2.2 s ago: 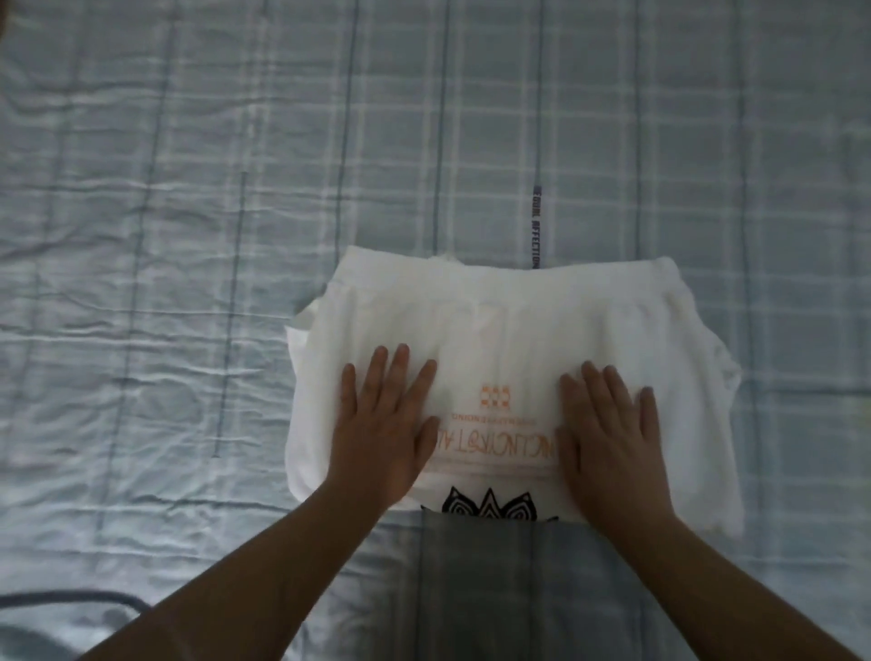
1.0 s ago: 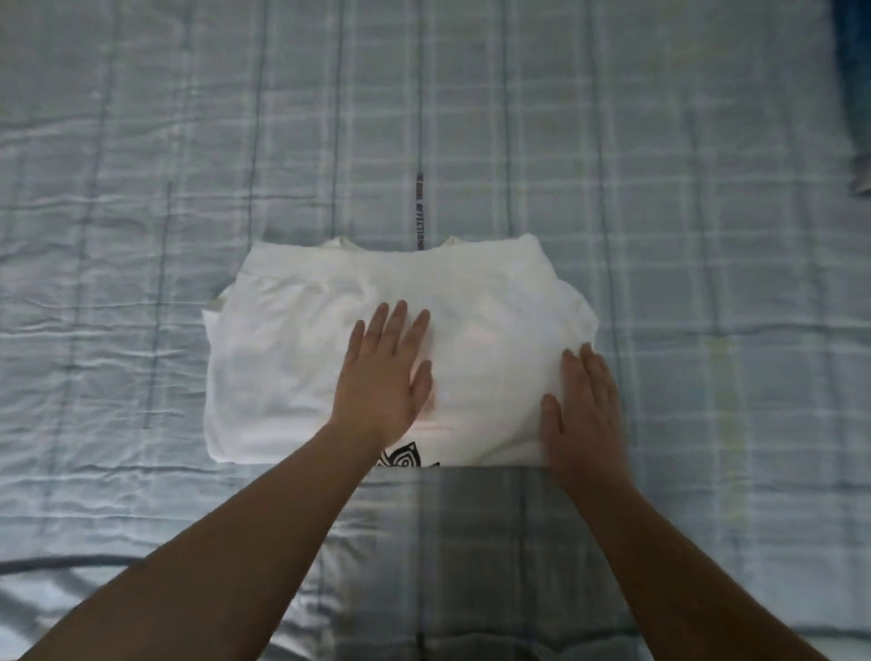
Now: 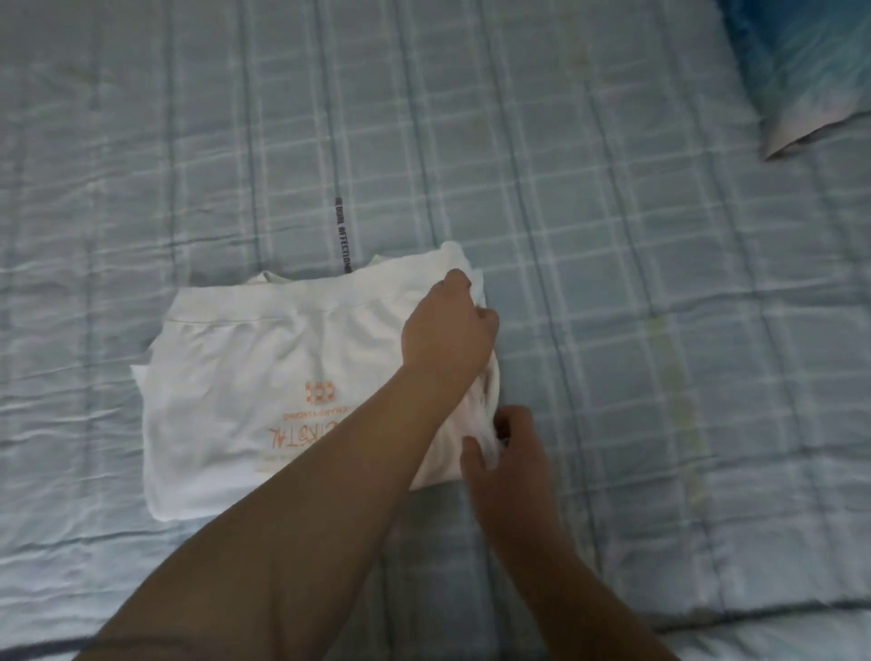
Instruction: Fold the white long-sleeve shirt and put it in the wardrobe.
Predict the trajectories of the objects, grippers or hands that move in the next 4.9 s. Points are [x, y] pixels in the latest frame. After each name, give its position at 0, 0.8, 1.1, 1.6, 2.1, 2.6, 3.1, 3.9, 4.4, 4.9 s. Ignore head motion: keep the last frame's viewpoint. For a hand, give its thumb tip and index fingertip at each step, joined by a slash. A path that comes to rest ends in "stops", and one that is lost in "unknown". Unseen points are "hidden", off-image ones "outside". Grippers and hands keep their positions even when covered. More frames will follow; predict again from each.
white long-sleeve shirt with mandala print: [324, 382] [173, 415] [192, 407] [182, 405] [195, 399] [235, 403] [234, 403] [222, 400] [147, 368] [222, 328]
left hand: [479, 304]/[468, 301] [99, 404]/[114, 342] [119, 410]/[139, 352] [161, 456]/[163, 403] [173, 432]/[167, 380] [211, 352]/[206, 313] [179, 330]/[176, 321] [184, 514]/[194, 469] [98, 398]/[85, 377] [129, 290]/[128, 299]
right hand: [465, 443]/[484, 429] [101, 531]/[89, 490] [128, 524]/[113, 476] [199, 434]/[218, 381] [213, 398]/[230, 361] [243, 348]/[250, 303] [272, 309]/[293, 302] [297, 502]/[268, 453] [235, 399]/[232, 362] [281, 266]/[310, 277]

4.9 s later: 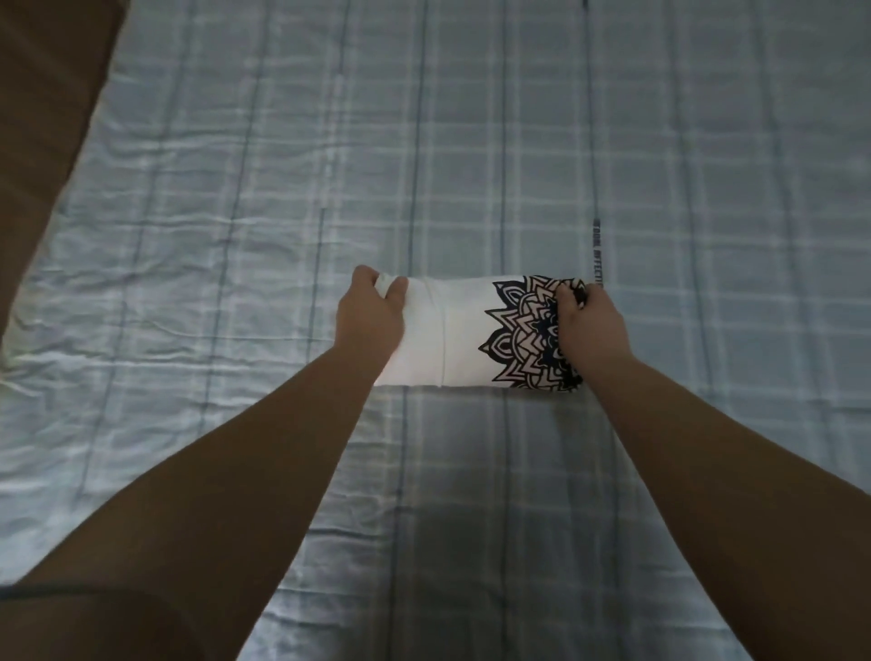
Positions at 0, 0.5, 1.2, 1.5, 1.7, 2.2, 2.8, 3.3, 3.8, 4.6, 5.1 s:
white long-sleeve shirt with mandala print: [476, 333] [480, 324] [476, 330] [480, 330] [481, 329] [493, 388] hidden hidden hidden hidden hidden
left hand: [399, 275]/[381, 282] [464, 321]/[454, 275] [426, 308]/[419, 277] [414, 295]/[376, 326] [413, 292]/[384, 321] [290, 374]/[322, 360] unknown
right hand: [566, 284]/[570, 297] [504, 328]/[507, 279] [531, 312]/[528, 289] [557, 310]/[586, 286] [563, 294]/[577, 323] [675, 281]/[615, 302] unknown

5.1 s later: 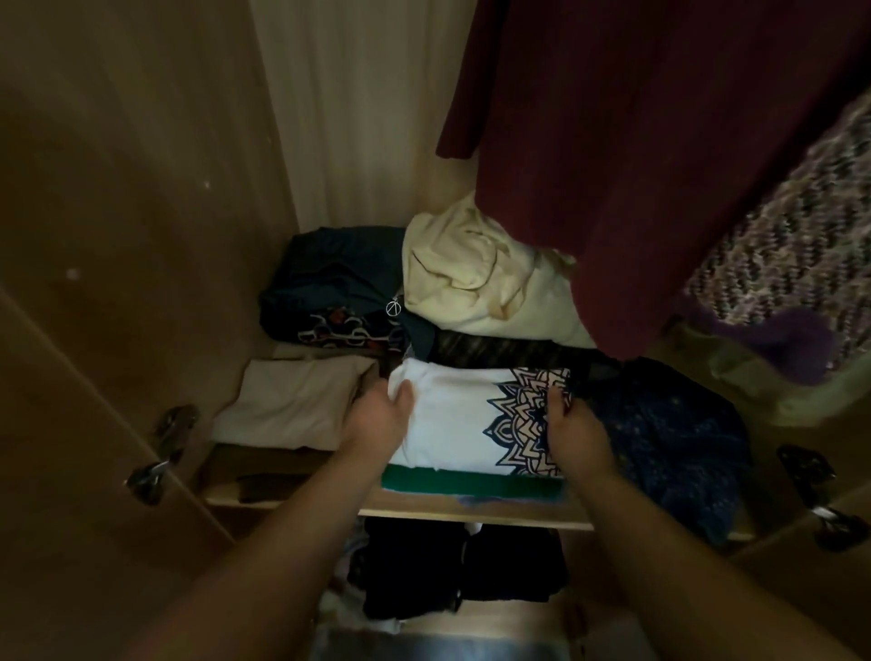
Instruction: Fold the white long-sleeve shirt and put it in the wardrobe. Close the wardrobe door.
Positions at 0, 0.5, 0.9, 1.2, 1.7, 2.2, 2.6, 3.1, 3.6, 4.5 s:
wooden wardrobe door with brass handle: [817, 600] [817, 600] [817, 600] [817, 600] [817, 600] [817, 600] outside outside [810, 400] [642, 552]
left hand: [405, 379]/[389, 386] [481, 388]/[477, 346] [489, 417]/[481, 380] [490, 416]/[483, 377] [554, 505]/[548, 432] outside outside outside [423, 605]/[429, 523] outside
right hand: [554, 386]/[555, 412] [532, 387]/[538, 356] [506, 418]/[514, 384] [500, 415]/[513, 389] [601, 515]/[606, 442] unknown

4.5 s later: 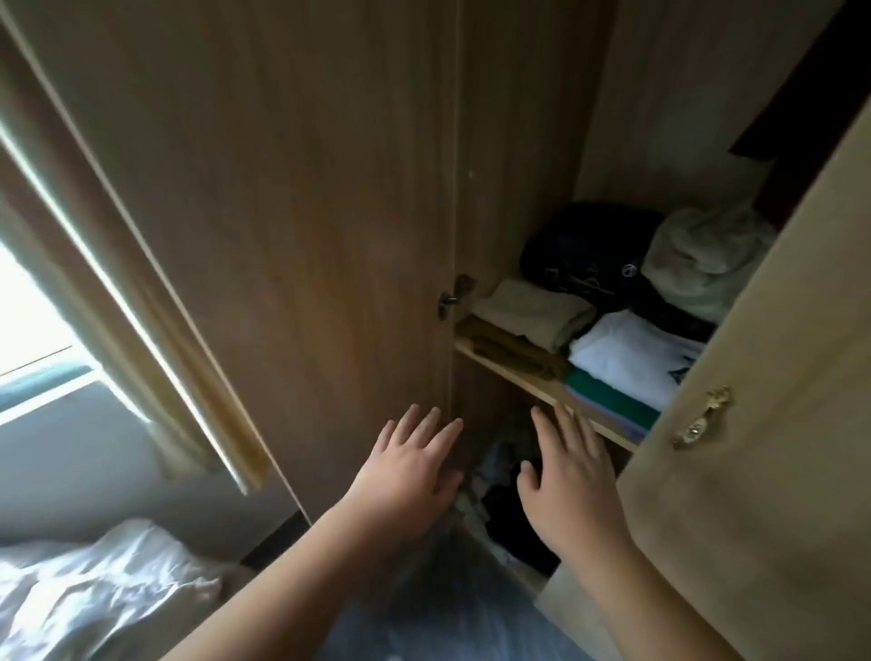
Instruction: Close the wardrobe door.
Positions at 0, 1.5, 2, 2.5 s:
wooden wardrobe door with brass handle: [776, 436] [776, 436] outside outside
wooden wardrobe door with brass handle: [293, 232] [528, 220] [578, 187] [576, 184]
left hand: [460, 469]/[459, 413] [486, 529]/[550, 468] [587, 407]/[634, 358] [598, 396]/[652, 330]
right hand: [523, 460]/[536, 408] [542, 446]/[605, 369] [685, 399]/[686, 333] [699, 367]/[715, 302]

